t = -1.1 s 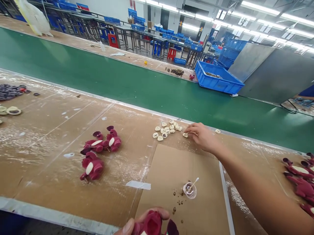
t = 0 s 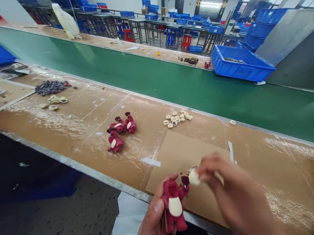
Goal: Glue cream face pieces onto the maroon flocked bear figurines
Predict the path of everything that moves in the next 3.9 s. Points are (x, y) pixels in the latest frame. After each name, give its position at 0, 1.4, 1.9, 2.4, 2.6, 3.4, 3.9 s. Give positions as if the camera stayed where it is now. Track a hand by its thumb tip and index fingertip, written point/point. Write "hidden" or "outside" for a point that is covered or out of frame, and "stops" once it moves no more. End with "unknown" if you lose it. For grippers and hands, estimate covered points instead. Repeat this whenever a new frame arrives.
maroon bear figurine: (174, 206) (213, 233) (200, 220) (207, 214) (205, 216) (199, 219) (199, 221)
cream face piece: (194, 176) (215, 220) (208, 217) (202, 213) (200, 217) (198, 207) (202, 207)
left hand: (161, 195)/(175, 176) outside/(208, 188) unknown
right hand: (200, 158)/(197, 163) (227, 219)/(224, 231) (213, 223)/(211, 189) (204, 224)/(201, 187) (194, 224)/(199, 189) (221, 226)/(199, 216) (219, 214)/(204, 212)

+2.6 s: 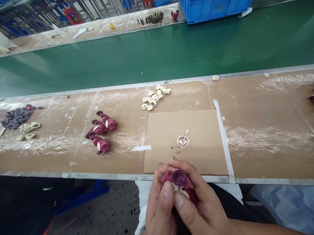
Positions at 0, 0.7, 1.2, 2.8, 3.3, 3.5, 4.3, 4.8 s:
maroon bear figurine: (179, 186) (190, 180) (196, 181) (166, 195) (169, 198) (168, 188) (168, 210) (191, 176)
cream face piece: (174, 188) (175, 179) (178, 178) (174, 200) (177, 207) (172, 195) (163, 211) (196, 187)
left hand: (171, 182)/(177, 178) (165, 172)/(179, 162) (163, 170)/(183, 163) (172, 194)/(186, 181) (169, 198)/(188, 190) (168, 192)/(179, 181) (153, 198)/(179, 193) (203, 205)/(187, 155)
right hand: (173, 194)/(171, 165) (188, 192)/(176, 187) (191, 180)/(178, 183) (176, 208)/(172, 164) (173, 211)/(172, 175) (170, 201)/(168, 168) (163, 221)/(173, 166) (200, 185)/(185, 159)

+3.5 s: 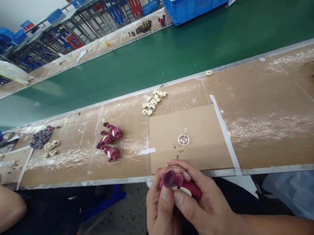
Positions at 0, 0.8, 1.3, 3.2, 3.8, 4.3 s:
maroon bear figurine: (181, 187) (182, 207) (201, 173) outside stops
cream face piece: (172, 189) (164, 203) (196, 179) hidden hidden hidden
left hand: (166, 186)/(178, 176) (153, 192)/(177, 187) (199, 195)/(182, 151) unknown
right hand: (173, 195)/(168, 165) (168, 213)/(172, 163) (197, 178)/(183, 156) unknown

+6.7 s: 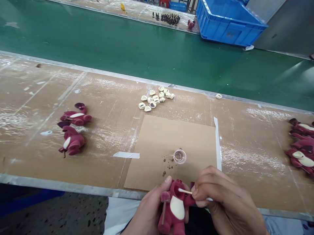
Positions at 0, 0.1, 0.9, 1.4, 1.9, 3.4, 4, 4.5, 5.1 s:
maroon bear figurine: (175, 208) (176, 209) (175, 212) (177, 214) (172, 202) (167, 187) (165, 184) (161, 188) (168, 200)
cotton swab: (193, 194) (190, 195) (193, 197) (194, 200) (212, 181) (182, 189) (178, 198) (201, 164) (187, 158)
left hand: (173, 176)/(184, 198) (174, 175)/(183, 198) (175, 178)/(187, 198) (175, 179)/(182, 200) (161, 197)/(168, 176) (160, 197)/(161, 174) (160, 197)/(162, 178) (147, 179)/(156, 168) (172, 179)/(181, 187)
right hand: (204, 193)/(195, 205) (201, 196)/(191, 208) (202, 195)/(192, 206) (203, 202)/(195, 212) (213, 184)/(211, 186) (187, 193)/(179, 199) (186, 204)/(176, 208) (205, 169)/(202, 168) (191, 157)/(186, 158)

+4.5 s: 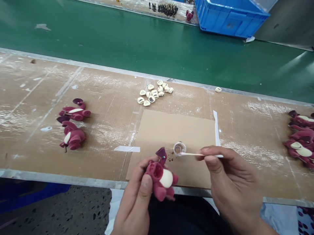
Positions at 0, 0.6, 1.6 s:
maroon bear figurine: (162, 178) (169, 189) (171, 191)
cotton swab: (200, 155) (186, 149) (185, 174)
left hand: (148, 170)/(156, 160) (172, 169)/(181, 177) (175, 164)/(184, 184)
right hand: (204, 158)/(201, 157) (190, 149)/(186, 150) (188, 174)/(184, 176)

